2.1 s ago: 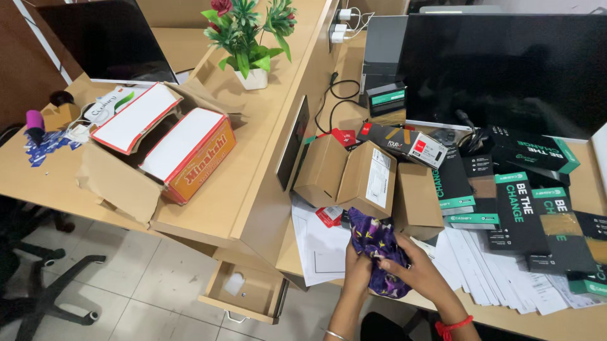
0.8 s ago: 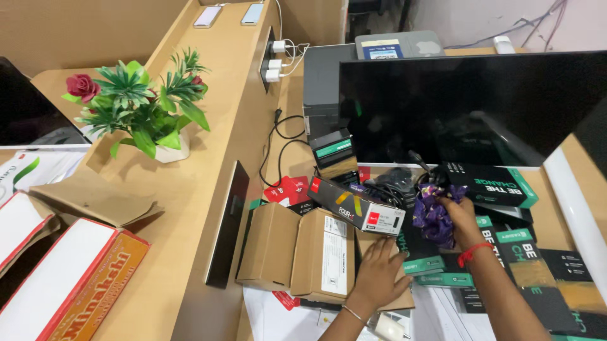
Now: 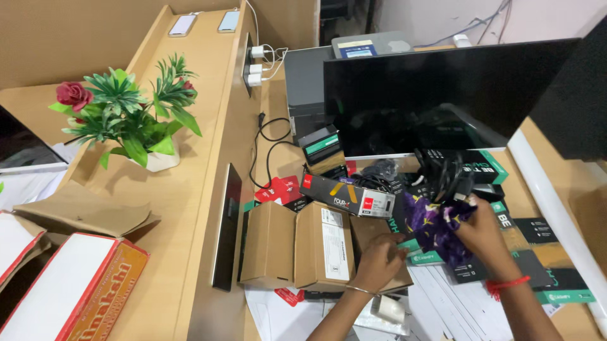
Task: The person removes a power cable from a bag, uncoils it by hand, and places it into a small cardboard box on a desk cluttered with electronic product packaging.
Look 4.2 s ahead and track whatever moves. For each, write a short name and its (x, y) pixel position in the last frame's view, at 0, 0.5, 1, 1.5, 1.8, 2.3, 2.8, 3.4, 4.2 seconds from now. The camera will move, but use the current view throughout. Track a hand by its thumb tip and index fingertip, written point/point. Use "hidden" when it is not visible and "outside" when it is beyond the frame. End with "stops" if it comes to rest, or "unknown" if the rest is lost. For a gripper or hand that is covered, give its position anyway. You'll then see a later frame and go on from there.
purple floral cloth: (438, 225) (415, 300) (493, 316) (534, 256) (517, 219) (389, 263) (478, 210) (394, 251) (383, 281)
black power cable: (443, 176) (413, 251) (434, 270) (419, 279) (408, 236) (419, 232) (414, 261) (453, 247) (327, 269)
left hand: (408, 260)/(403, 243) (385, 253)/(390, 255) (306, 227)/(321, 236) (265, 245)/(275, 238) (337, 240)/(341, 229) (399, 289)/(388, 268) (396, 282)/(398, 273) (387, 280)/(385, 260) (257, 242)/(273, 246)
right hand: (448, 216)/(449, 206) (426, 290)/(421, 266) (510, 307)/(517, 290) (554, 250)/(554, 246) (542, 221)/(545, 208) (398, 258)/(406, 240) (503, 197)/(493, 188) (408, 253)/(419, 233) (399, 281)/(392, 259)

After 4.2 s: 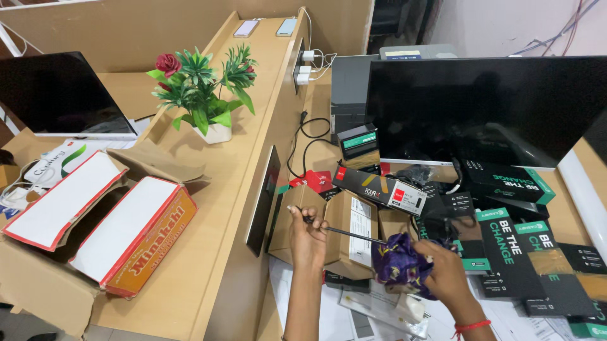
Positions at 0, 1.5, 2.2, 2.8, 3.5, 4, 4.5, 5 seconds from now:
purple floral cloth: (403, 264) (432, 225) (454, 208) (399, 231) (404, 260) (441, 255) (435, 247) (425, 246)
black power cable: (353, 235) (411, 274) (347, 237) (340, 195) (344, 242) (313, 243) (378, 244) (379, 232)
left hand: (292, 208)/(305, 214) (411, 249)/(406, 256) (330, 213)/(320, 232) (362, 221)/(363, 224) (336, 231)/(340, 239) (282, 234)/(287, 239) (385, 245)/(382, 240) (393, 222)/(395, 226)
right hand: (419, 267)/(415, 246) (444, 234)/(426, 210) (483, 208)/(472, 186) (407, 240)/(413, 225) (426, 258)/(416, 235) (477, 254)/(465, 236) (465, 254)/(456, 228) (442, 259)/(443, 239)

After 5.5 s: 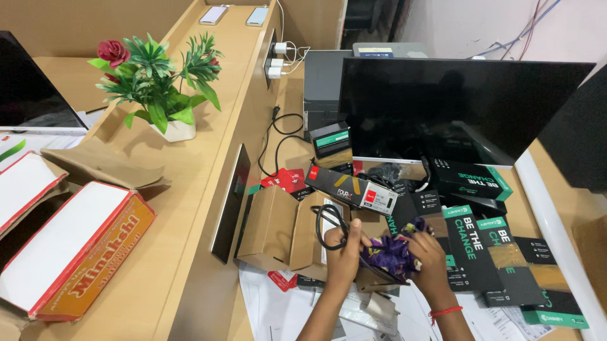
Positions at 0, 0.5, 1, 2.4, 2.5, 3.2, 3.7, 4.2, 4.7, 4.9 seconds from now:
purple floral cloth: (394, 254) (441, 247) (459, 250) (425, 241) (405, 242) (413, 235) (430, 248) (453, 258) (470, 302) (470, 302)
black power cable: (334, 229) (268, 254) (298, 238) (308, 247) (345, 252) (382, 265) (331, 250) (387, 202) (381, 207) (380, 208)
left hand: (356, 220)/(365, 244) (240, 234)/(262, 251) (293, 208)/(304, 230) (319, 222)/(312, 233) (361, 240)/(354, 241) (404, 261)/(394, 258) (348, 245)/(345, 252) (376, 175)/(360, 173) (294, 190)/(314, 188) (322, 244)/(307, 213)
right hand: (404, 263)/(404, 243) (464, 257)/(464, 236) (465, 237)/(470, 215) (438, 238)/(435, 214) (417, 241)/(416, 219) (421, 236)/(422, 217) (444, 252)/(442, 233) (467, 260)/(477, 220) (399, 230)/(402, 226) (411, 215)/(422, 215)

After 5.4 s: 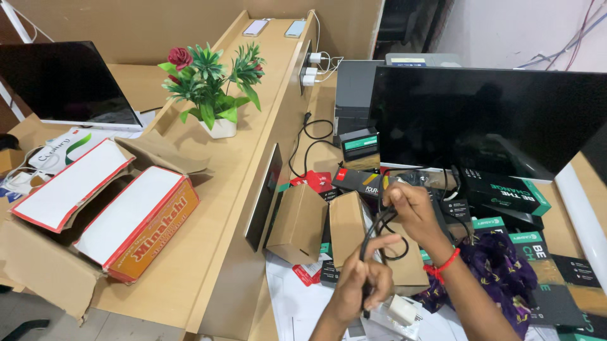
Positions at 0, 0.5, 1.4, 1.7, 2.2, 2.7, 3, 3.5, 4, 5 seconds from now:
black power cable: (387, 223) (354, 208) (367, 228) (366, 225) (378, 254) (372, 230) (388, 242) (382, 245) (399, 282) (370, 252)
left hand: (365, 263)/(395, 247) (320, 206)/(315, 156) (369, 248)/(361, 241) (356, 233)/(353, 241) (392, 282)/(384, 280) (338, 241)/(345, 253) (353, 253)/(359, 271) (375, 275)/(375, 300) unknown
right hand: (392, 192)/(390, 206) (363, 229)/(355, 227) (403, 228)/(417, 209) (413, 251)/(428, 237) (393, 243)/(388, 229) (394, 264)/(413, 236) (437, 270)/(433, 244) (415, 243)/(403, 213) (362, 260)/(362, 262) (372, 285)/(388, 281)

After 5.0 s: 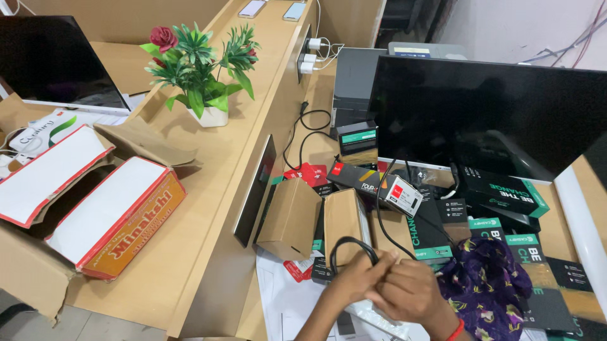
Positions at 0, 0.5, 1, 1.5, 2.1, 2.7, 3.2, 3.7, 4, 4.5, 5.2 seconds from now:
black power cable: (365, 254) (385, 301) (384, 291) (393, 274) (353, 290) (374, 193) (434, 251) (350, 206) (303, 224) (399, 265) (365, 250)
left hand: (388, 252)/(385, 276) (381, 324)/outside unknown
right hand: (366, 289)/(383, 286) (401, 291)/(372, 283) (404, 287)/(381, 287) (411, 267)/(396, 269) (376, 234)/(373, 222) (388, 251)/(395, 244) (421, 249)/(434, 234) (381, 223)/(376, 237) (358, 252)/(362, 246) (419, 250)/(430, 245) (507, 194)/(504, 215)

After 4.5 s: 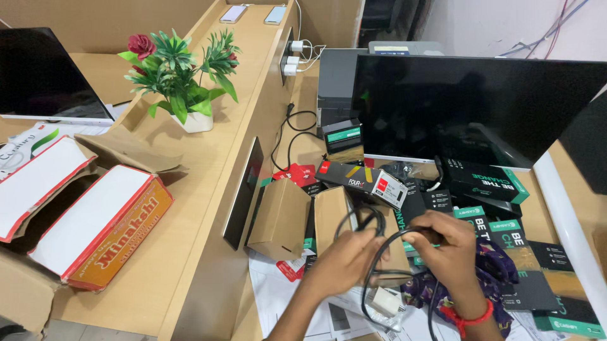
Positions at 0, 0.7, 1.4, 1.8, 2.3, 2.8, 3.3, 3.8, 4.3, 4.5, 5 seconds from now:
black power cable: (381, 254) (347, 242) (340, 202) (397, 266) (365, 222) (351, 233) (379, 294) (374, 294) (386, 295) (394, 291) (428, 305)
left hand: (380, 237)/(381, 256) (300, 230)/(307, 254) (368, 209)/(353, 207) (386, 259)/(387, 287) (362, 231)/(376, 248) (374, 224)/(367, 241) (372, 261)/(387, 320) (385, 278)/(379, 289) (397, 269)/(391, 287) (405, 267)/(396, 276) (433, 265)/(438, 281)
right hand: (399, 238)/(410, 233) (482, 179)/(481, 199) (392, 268)/(407, 262) (402, 244)/(418, 235) (364, 251)/(362, 235) (373, 271)/(376, 260) (376, 302)/(376, 286) (390, 270)/(385, 260) (408, 293)/(401, 260) (414, 292)/(409, 266) (460, 291)/(437, 284)

